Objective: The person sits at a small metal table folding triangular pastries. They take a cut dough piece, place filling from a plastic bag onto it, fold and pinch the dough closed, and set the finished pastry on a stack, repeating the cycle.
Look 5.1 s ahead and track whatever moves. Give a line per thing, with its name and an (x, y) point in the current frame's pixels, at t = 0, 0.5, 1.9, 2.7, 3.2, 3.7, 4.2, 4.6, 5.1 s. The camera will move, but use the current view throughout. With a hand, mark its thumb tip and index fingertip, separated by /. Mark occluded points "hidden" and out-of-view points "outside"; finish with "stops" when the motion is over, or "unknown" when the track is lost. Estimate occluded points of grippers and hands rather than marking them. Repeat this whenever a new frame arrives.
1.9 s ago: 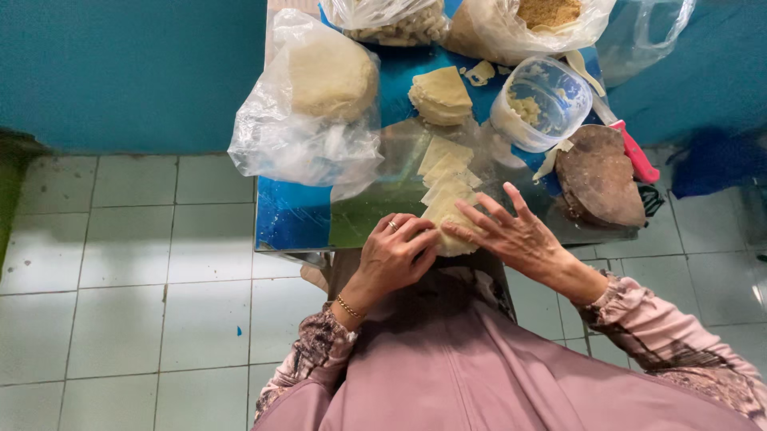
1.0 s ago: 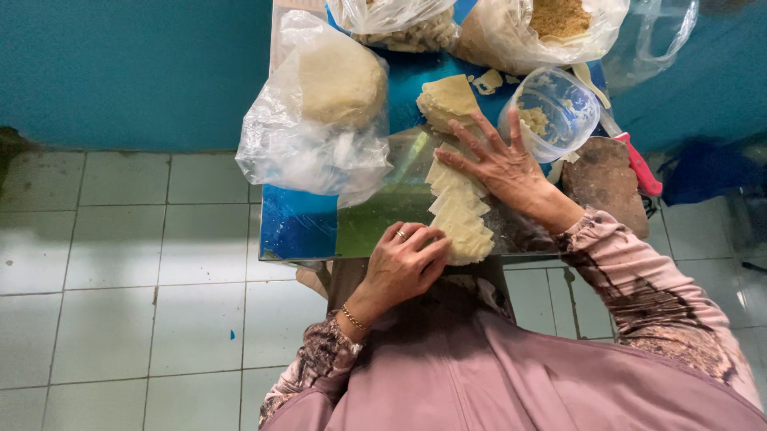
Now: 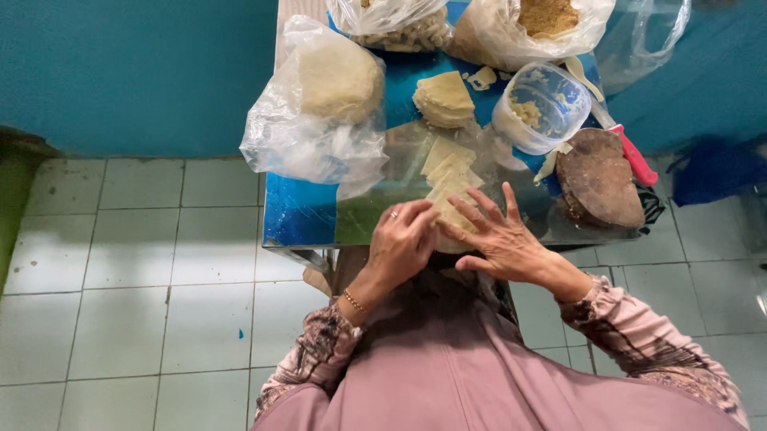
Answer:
small cream plastic spoon: hidden hidden hidden hidden hidden (575, 22) (567, 27) (490, 202) (471, 230)
left hand: (433, 227)/(436, 210) (439, 242)/(443, 227) (442, 234)/(443, 224) (508, 128)/(510, 107) (420, 219)/(420, 206) (426, 259)/(437, 244) (431, 251)/(434, 246) (446, 254)/(439, 249) (447, 246)/(438, 242)
right hand: (456, 266)/(440, 224) (491, 246)/(483, 225) (524, 135)/(527, 111) (551, 162)/(567, 136) (547, 36)/(550, 39) (606, 30)/(600, 30) (589, 33)/(584, 37) (515, 197)/(510, 197) (496, 231)/(490, 222)

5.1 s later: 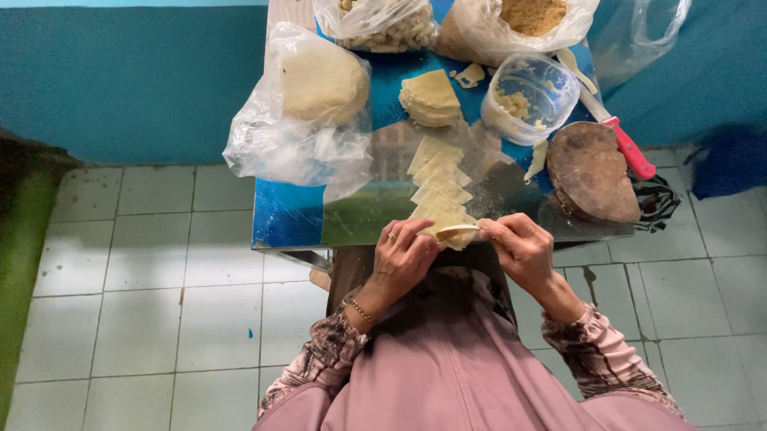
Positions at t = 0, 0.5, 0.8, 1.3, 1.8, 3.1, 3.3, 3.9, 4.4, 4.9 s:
small cream plastic spoon: (459, 229) (461, 230) (479, 217) (552, 28) (532, 28) stops
thin pastry wrapper: (453, 236) (453, 237) (451, 235) (451, 232) (450, 233) (434, 233) (439, 231) stops
left hand: (439, 245)/(429, 241) (442, 247)/(429, 243) (443, 247)/(429, 244) (445, 249)/(433, 245) (439, 247)/(430, 242) (422, 245)/(415, 242) (428, 237)/(428, 233) (438, 240)/(436, 238) (441, 241)/(438, 238) (440, 228)/(436, 226)
right hand: (489, 228)/(482, 220) (491, 229)/(487, 221) (506, 212)/(499, 214) (575, 11)/(580, 10) (478, 235)/(485, 226) (449, 241)/(450, 234) (448, 240)/(450, 233) (447, 234)/(448, 226) (448, 234)/(452, 229) (453, 236)/(451, 227)

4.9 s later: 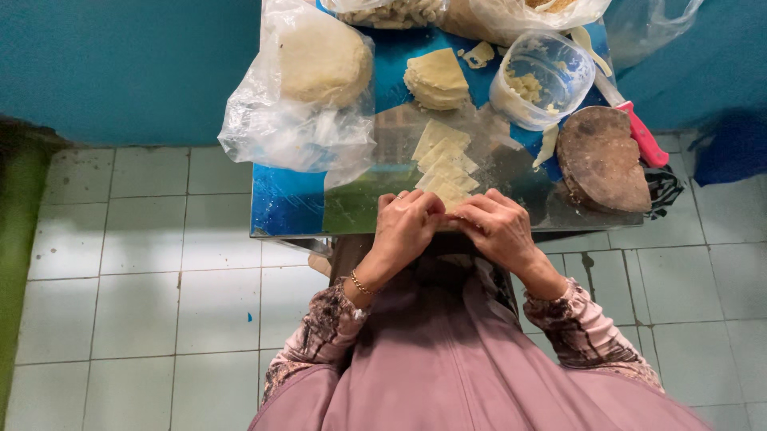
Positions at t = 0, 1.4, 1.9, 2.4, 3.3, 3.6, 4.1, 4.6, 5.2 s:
small cream plastic spoon: (548, 4) (548, 4) (548, 4) outside outside (511, 115) (461, 207) (461, 211) (524, 111)
thin pastry wrapper: (448, 217) (446, 192) (459, 95) hidden hidden hidden hidden hidden hidden
left hand: (443, 216)/(439, 213) (440, 210)/(439, 189) (447, 201)/(440, 184) (448, 208)/(445, 203) (443, 200)/(440, 199) (426, 194)/(427, 184) (440, 225)/(455, 204) (437, 231)/(447, 217) (422, 219)/(423, 212)
right hand: (456, 224)/(455, 215) (452, 209)/(452, 193) (461, 100)/(467, 93) outside outside (540, 118)/(533, 118) (480, 208)/(480, 200) (494, 219)/(479, 205) (551, 126)/(560, 135)

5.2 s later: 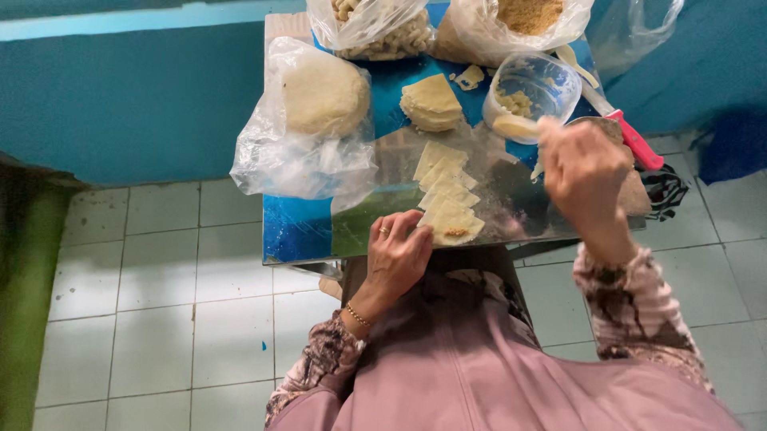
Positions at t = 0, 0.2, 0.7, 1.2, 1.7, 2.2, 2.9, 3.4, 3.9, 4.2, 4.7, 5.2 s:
small cream plastic spoon: (518, 127) (551, 18) (521, 28) (521, 28) (521, 28) (521, 28) (521, 28) (521, 28) (521, 28) (521, 28) (532, 37) (539, 42)
thin pastry wrapper: (455, 229) (455, 229) (456, 230) (458, 230) (449, 222) (449, 217) (451, 216) (452, 207) (453, 202) (452, 180) hidden hidden
left hand: (428, 236)/(428, 230) (428, 242)/(418, 238) (437, 241)/(428, 239) (453, 245)/(445, 233) (445, 228)/(440, 226) (443, 219)/(438, 211) (440, 214)/(440, 213) (445, 216)/(441, 201) (441, 214)/(442, 206) (448, 201)/(438, 187) (458, 220)/(450, 219) (458, 219)/(451, 218)
right hand: (545, 138)/(555, 146) (570, 24)/(576, 21) (482, 234)/(490, 221) (472, 226)/(478, 209) (456, 232)/(453, 224) (459, 229)/(456, 220) (457, 222)/(460, 216) (467, 216)/(467, 209) (466, 210)/(464, 201) (468, 188)/(466, 176) outside (544, 43)/(547, 35)

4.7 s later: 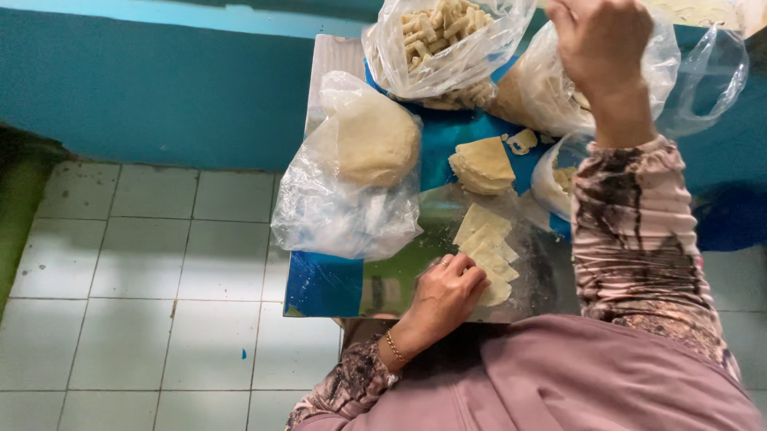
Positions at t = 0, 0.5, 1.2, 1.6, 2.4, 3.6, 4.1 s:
small cream plastic spoon: (583, 102) (580, 100) (588, 98) (488, 259) (487, 267) (496, 269) (573, 148)
thin pastry wrapper: (494, 291) (494, 291) (494, 291) (494, 291) (491, 289) (486, 283) (477, 280)
left hand: (486, 284)/(478, 281) (486, 282)/(479, 280) (479, 270)/(477, 264) (464, 277)/(470, 266) (464, 291)/(477, 281) (471, 298)/(483, 284) (437, 286)/(437, 272)
right hand: (558, 18)/(564, 17) (587, 104)/(591, 97) (609, 112)/(605, 110) (512, 258)/(510, 250) (515, 275)/(505, 258) (522, 275)/(513, 258) (598, 161)/(600, 153)

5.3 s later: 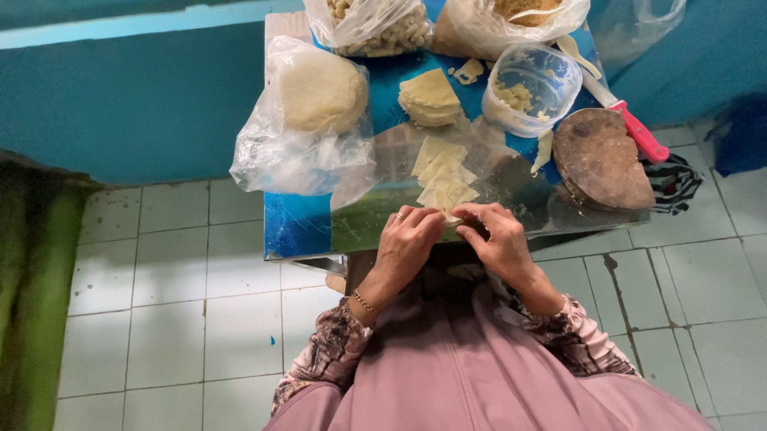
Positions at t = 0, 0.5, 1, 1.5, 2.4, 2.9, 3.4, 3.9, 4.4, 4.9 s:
left hand: (438, 229)/(440, 221) (431, 219)/(435, 213) (435, 210)/(437, 207) (435, 218)/(434, 216) (434, 217)/(436, 211) (449, 226)/(446, 224) (450, 225)/(447, 223) (446, 229)/(446, 225) (445, 224)/(445, 224) (439, 222)/(440, 219)
right hand: (460, 229)/(459, 210) (457, 230)/(444, 210) (452, 219)/(445, 208) (451, 221)/(452, 214) (450, 222)/(448, 216) (533, 141)/(541, 124) (542, 128)/(552, 122) (478, 219)/(456, 204) (472, 220)/(463, 205) (458, 222)/(460, 211)

